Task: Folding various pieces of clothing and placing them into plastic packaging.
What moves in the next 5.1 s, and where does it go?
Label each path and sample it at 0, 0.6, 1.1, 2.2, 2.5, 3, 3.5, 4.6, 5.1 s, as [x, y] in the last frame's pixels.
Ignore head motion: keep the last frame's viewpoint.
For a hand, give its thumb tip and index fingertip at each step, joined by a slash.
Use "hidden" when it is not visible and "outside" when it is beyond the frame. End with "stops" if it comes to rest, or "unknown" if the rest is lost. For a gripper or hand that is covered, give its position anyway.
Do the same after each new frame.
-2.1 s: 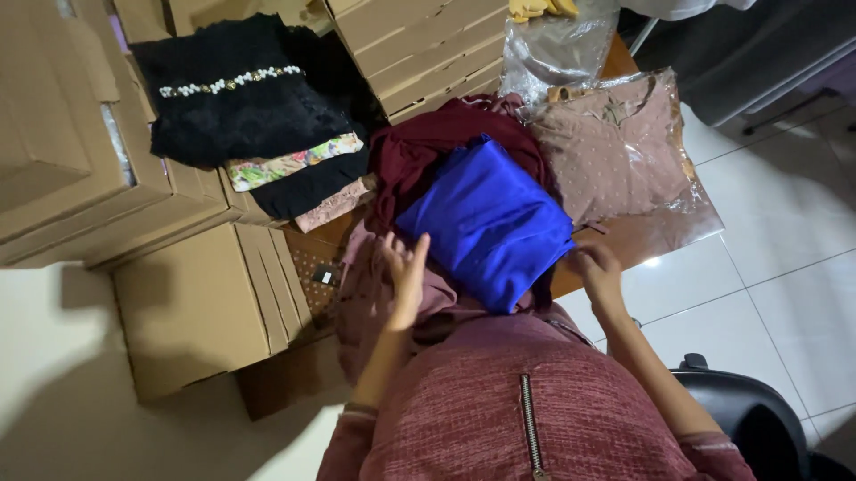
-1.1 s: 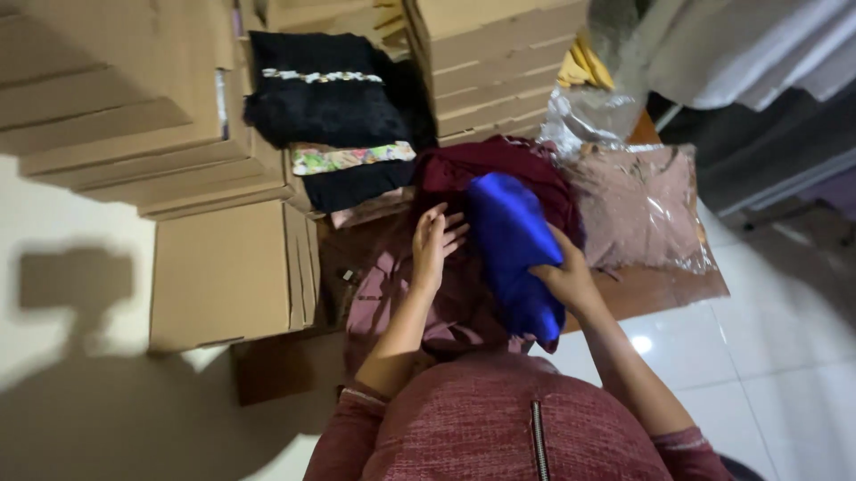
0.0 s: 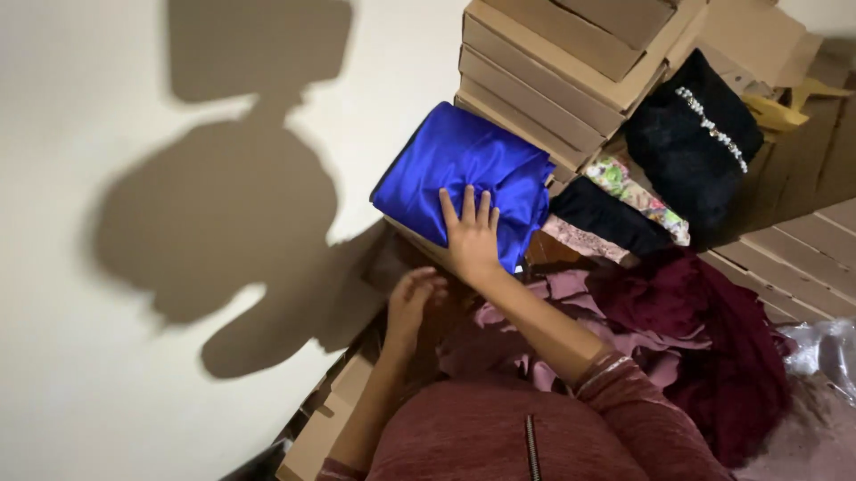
blue satin garment: [461, 180] [464, 177] [472, 164] stops
maroon garment: [709, 341] [709, 341] [709, 341] [709, 341] [709, 341] [709, 341] [709, 341] [682, 381] [677, 369]
pink dotted garment in plastic bag: [809, 434] [809, 434] [809, 434] [809, 434] [786, 458] [845, 427] outside stops
left hand: [432, 281]/[437, 270] [457, 222]/[423, 173] [456, 231]/[444, 187] [572, 379]/[587, 348] [582, 386]/[591, 345] [578, 391]/[588, 348] [586, 365]/[597, 337] [642, 377]/[641, 392] [711, 324]/[679, 302]
right hand: [433, 239]/[445, 188] [507, 224]/[526, 209] [548, 243]/[556, 232] [714, 444]/[736, 434] [706, 470]/[764, 447] [753, 441]/[794, 417] [735, 400]/[788, 383] [666, 428]/[660, 424] [670, 446]/[684, 419]

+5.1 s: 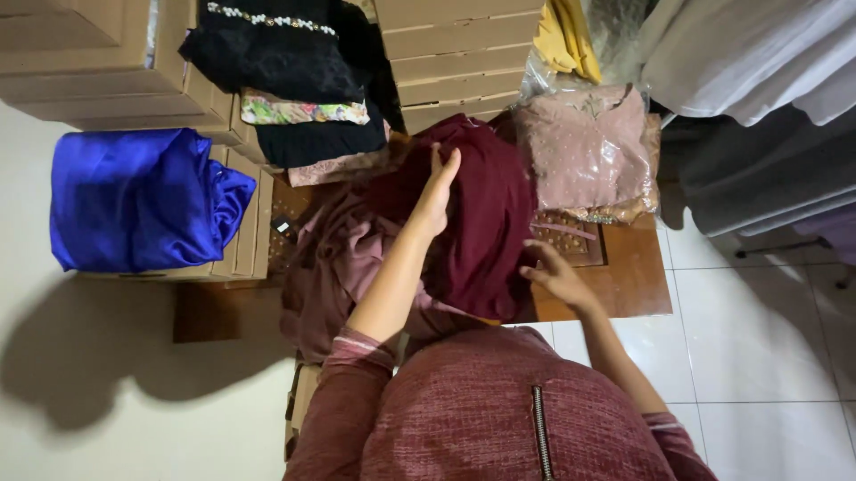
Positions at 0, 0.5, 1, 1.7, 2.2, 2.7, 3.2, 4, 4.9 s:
maroon garment: [479, 214] [464, 203] [465, 185] [483, 195] [500, 208] [473, 205] [467, 202] [445, 261] [460, 252]
left hand: [456, 164]/[446, 160] [470, 272]/[445, 233] [480, 214]/[471, 177] [478, 229]/[459, 187] [472, 212]/[478, 196] [450, 198]/[461, 187] [458, 253]/[450, 199] [429, 277]/[441, 254] [403, 215]/[421, 204]
right hand: [522, 272]/[523, 242] [495, 314]/[505, 254] [502, 256]/[509, 231] [567, 207]/[533, 199] [604, 207]/[570, 200] [527, 260]/[540, 207] [546, 238]/[536, 217] [505, 186]/[482, 193] [523, 192]/[488, 200]

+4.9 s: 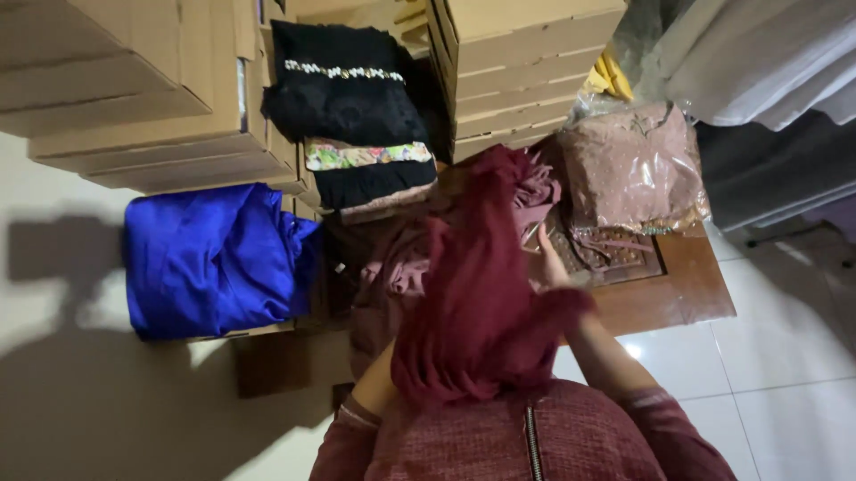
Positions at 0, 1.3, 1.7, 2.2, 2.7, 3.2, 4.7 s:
maroon garment: [479, 287] [682, 246] [533, 258] [545, 248] [594, 235] [540, 252] [663, 213]
left hand: [424, 256]/[440, 243] [461, 191]/[493, 203] [457, 209]/[478, 187] [455, 223]/[457, 209] [432, 179]/[426, 161] [461, 261]/[468, 264] [390, 196]/[398, 165]
right hand: [538, 226]/[504, 234] [749, 215]/[761, 206] [553, 288]/[564, 247] [621, 225]/[626, 211] [742, 201]/[755, 194] [486, 309]/[479, 288] outside/[848, 190]

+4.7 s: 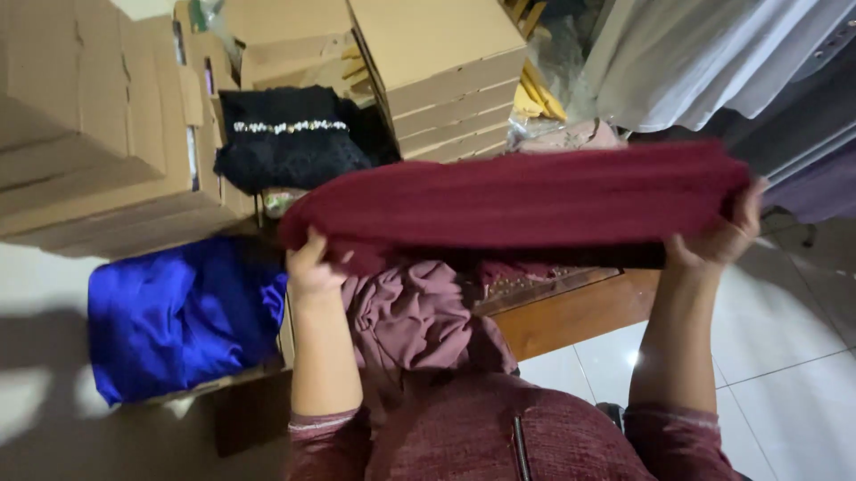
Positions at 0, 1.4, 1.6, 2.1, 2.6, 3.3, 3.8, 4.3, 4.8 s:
maroon garment: [522, 207] [437, 304] [437, 304] [437, 304] [437, 304] [489, 297] [535, 250] [518, 267] [508, 264]
dusty pink garment: [415, 314] [437, 265] [432, 280] [436, 260] [469, 351] stops
left hand: [317, 231]/[323, 201] [412, 291]/[379, 264] [433, 306]/[403, 265] [413, 320]/[391, 287] [399, 322]/[400, 314] [431, 307]/[436, 281] [418, 224]/[415, 201] [503, 259]/[503, 234] [539, 262]/[531, 240]
right hand: [755, 184]/[721, 165] [453, 311]/[447, 303] [458, 345]/[455, 336] [477, 257]/[475, 247] [449, 292]/[441, 256] [525, 299]/[512, 277] [597, 164]/[614, 127] [604, 247]/[622, 217] [644, 263]/[642, 254]

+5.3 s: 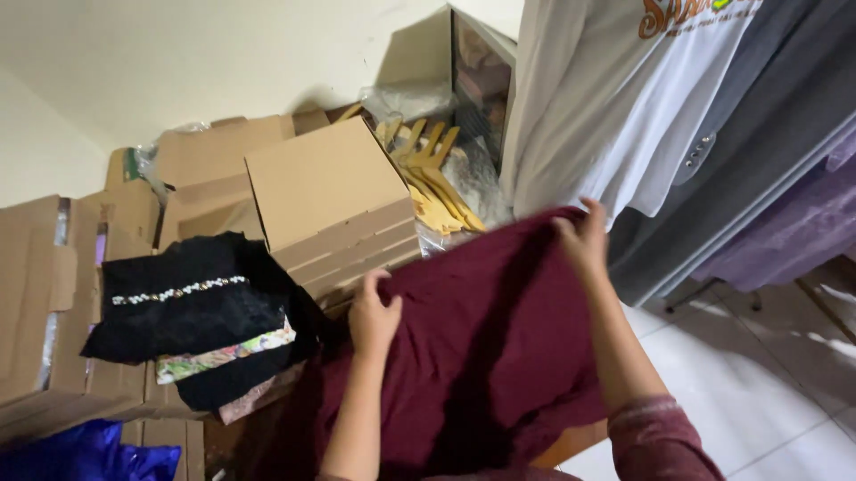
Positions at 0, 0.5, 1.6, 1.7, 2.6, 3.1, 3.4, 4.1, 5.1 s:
maroon garment: [481, 347] [437, 370] [459, 361] [458, 367] [406, 350] [395, 379] [426, 356] [402, 372] [381, 388]
left hand: [399, 297]/[383, 276] [465, 468]/[461, 435] outside/[432, 458] outside/[429, 467] outside outside [315, 471]/[327, 452] outside outside
right hand: [561, 230]/[582, 206] [505, 457]/[502, 425] [687, 394]/[675, 386] [710, 390]/[694, 381] [442, 431]/[434, 408] [482, 418]/[472, 407] [500, 440]/[496, 423] [420, 400]/[417, 395] [321, 357]/[297, 335]

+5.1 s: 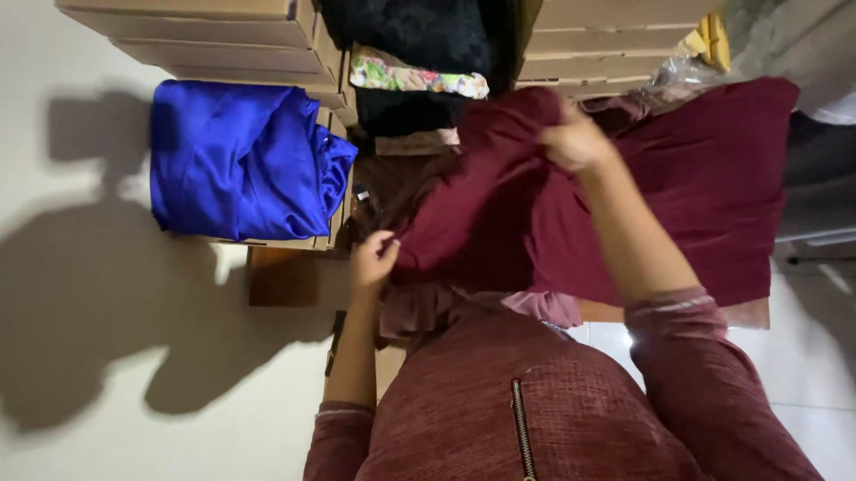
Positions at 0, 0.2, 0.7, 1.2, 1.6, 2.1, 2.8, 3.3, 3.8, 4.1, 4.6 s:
maroon garment: [568, 207] [584, 194] [595, 199] [620, 208] [600, 219] [608, 220] [643, 244] [639, 245] [623, 268] [598, 265] [579, 259]
left hand: [401, 245]/[395, 236] [393, 237]/[388, 229] [486, 266]/[492, 261] [495, 271]/[503, 270] [520, 293]/[522, 281] [534, 290]/[536, 277] [626, 186]/[632, 163] [615, 153]/[633, 139] [553, 215]/[565, 203] [532, 228]/[545, 218] [464, 200]/[470, 179]
right hand: [542, 146]/[529, 110] [634, 180]/[619, 164] [622, 253]/[625, 223] [722, 282]/[763, 281] [735, 305]/[738, 311] [706, 253]/[710, 237] [756, 237]/[770, 225] [773, 197]/[771, 179] [800, 307]/[801, 303] [697, 284]/[703, 257] [636, 236]/[638, 222]

